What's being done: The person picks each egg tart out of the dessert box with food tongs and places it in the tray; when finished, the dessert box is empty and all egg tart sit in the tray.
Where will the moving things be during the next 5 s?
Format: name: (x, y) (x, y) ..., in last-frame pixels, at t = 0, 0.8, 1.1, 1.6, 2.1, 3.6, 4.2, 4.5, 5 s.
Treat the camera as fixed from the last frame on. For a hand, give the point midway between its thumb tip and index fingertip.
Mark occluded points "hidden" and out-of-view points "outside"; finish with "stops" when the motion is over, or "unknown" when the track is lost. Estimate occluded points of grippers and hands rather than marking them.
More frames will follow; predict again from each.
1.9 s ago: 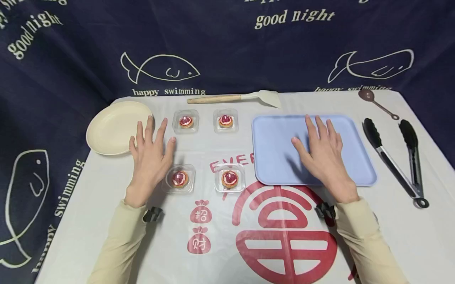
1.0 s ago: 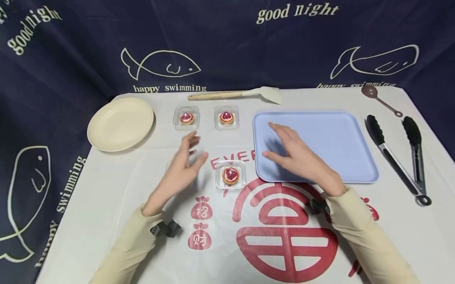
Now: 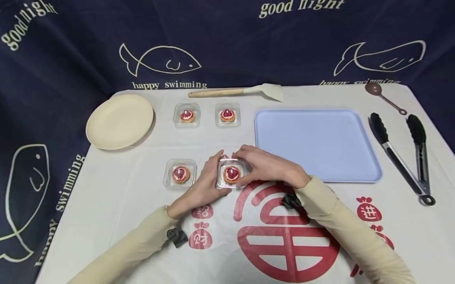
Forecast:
clear plastic box lid: (232, 174) (231, 174) (232, 174) (232, 173) (233, 170) (238, 204) (239, 206) stops
left hand: (231, 171) (233, 171) (233, 171) (233, 170) (235, 172) (238, 203) (238, 210) (233, 198) (180, 161)
right hand: (238, 174) (239, 174) (238, 174) (239, 173) (241, 171) (246, 205) (246, 212) (244, 197) (220, 167)

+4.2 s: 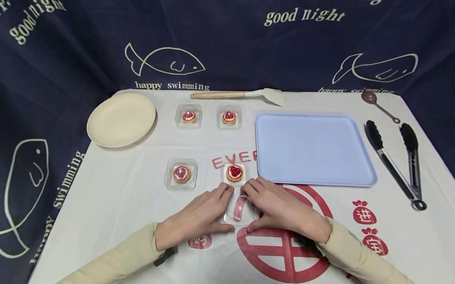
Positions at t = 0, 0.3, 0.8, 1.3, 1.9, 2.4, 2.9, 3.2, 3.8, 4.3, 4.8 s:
clear plastic box lid: (181, 173) (181, 173) (181, 173) (181, 173) (182, 172) (182, 172) (182, 172) (182, 171) (181, 168) (179, 168) (175, 185)
left hand: (239, 210) (235, 198) (183, 160) (179, 173) (183, 173) (184, 173) (184, 173) (184, 172) (182, 169) (180, 165) (178, 183)
right hand: (247, 212) (245, 197) (223, 167) (203, 161) (194, 178) (194, 176) (194, 177) (194, 177) (193, 171) (188, 161) (179, 188)

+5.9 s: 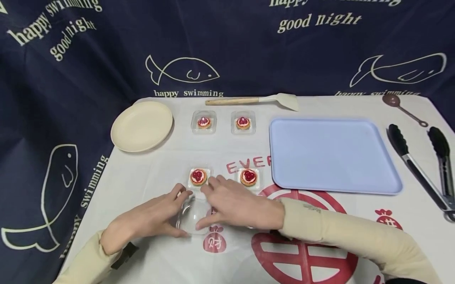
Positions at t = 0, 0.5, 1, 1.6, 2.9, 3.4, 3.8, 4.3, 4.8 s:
clear plastic box lid: (243, 122) (243, 122) (243, 122) (244, 123) (244, 121) (246, 118) (248, 119) (244, 134) (245, 147)
left hand: (195, 215) (221, 139) (238, 125) (244, 122) (245, 122) (247, 117) (247, 116) (243, 129) (243, 151)
right hand: (206, 209) (251, 123) (256, 114) (252, 121) (251, 120) (252, 117) (257, 114) (254, 128) (254, 147)

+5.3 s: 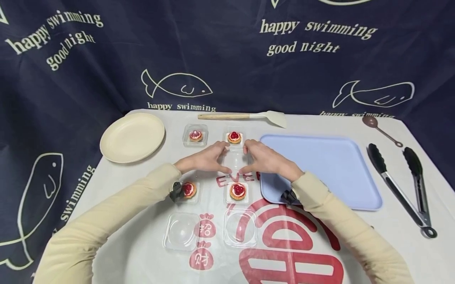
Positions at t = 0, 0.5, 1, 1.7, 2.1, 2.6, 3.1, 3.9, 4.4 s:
left hand: (234, 158) (206, 130) (195, 133) (198, 134) (197, 134) (198, 135) (198, 134) (197, 128) (197, 125)
right hand: (247, 163) (249, 156) (241, 147) (206, 128) (204, 135) (204, 134) (203, 133) (204, 129) (206, 122)

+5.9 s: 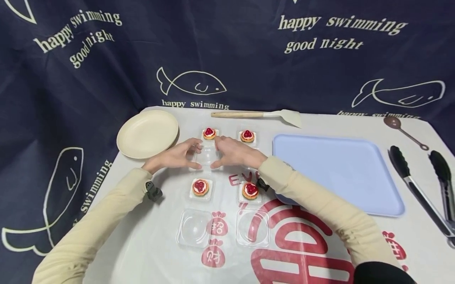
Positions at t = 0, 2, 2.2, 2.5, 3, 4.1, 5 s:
black and steel food tongs: (432, 196) (430, 193) (439, 178) (407, 152) (306, 181) (296, 185) (343, 160)
egg tart with red topping: (250, 191) (250, 191) (250, 191) (250, 191) (250, 191) (253, 189) (301, 152)
left hand: (206, 154) (248, 193) stops
right hand: (218, 158) (439, 196) (448, 178) (403, 160) (311, 181) (294, 187) (346, 162)

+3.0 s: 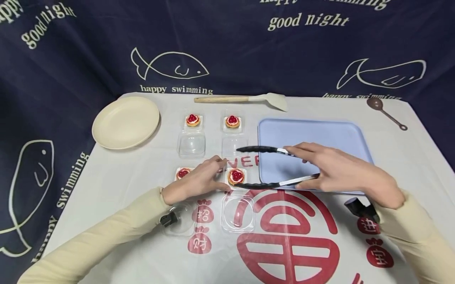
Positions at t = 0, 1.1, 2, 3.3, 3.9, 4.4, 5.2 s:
black and steel food tongs: (290, 167) (279, 173) (327, 144) (330, 142) (309, 147) (282, 153) (221, 161)
egg tart with red topping: (236, 177) (237, 178) (286, 137) stops
left hand: (234, 178) (234, 179) (234, 180) (234, 178) (197, 163) (179, 174) (181, 175)
right hand: (296, 168) (279, 173) (331, 147) (333, 144) (318, 149) (285, 155) (223, 162)

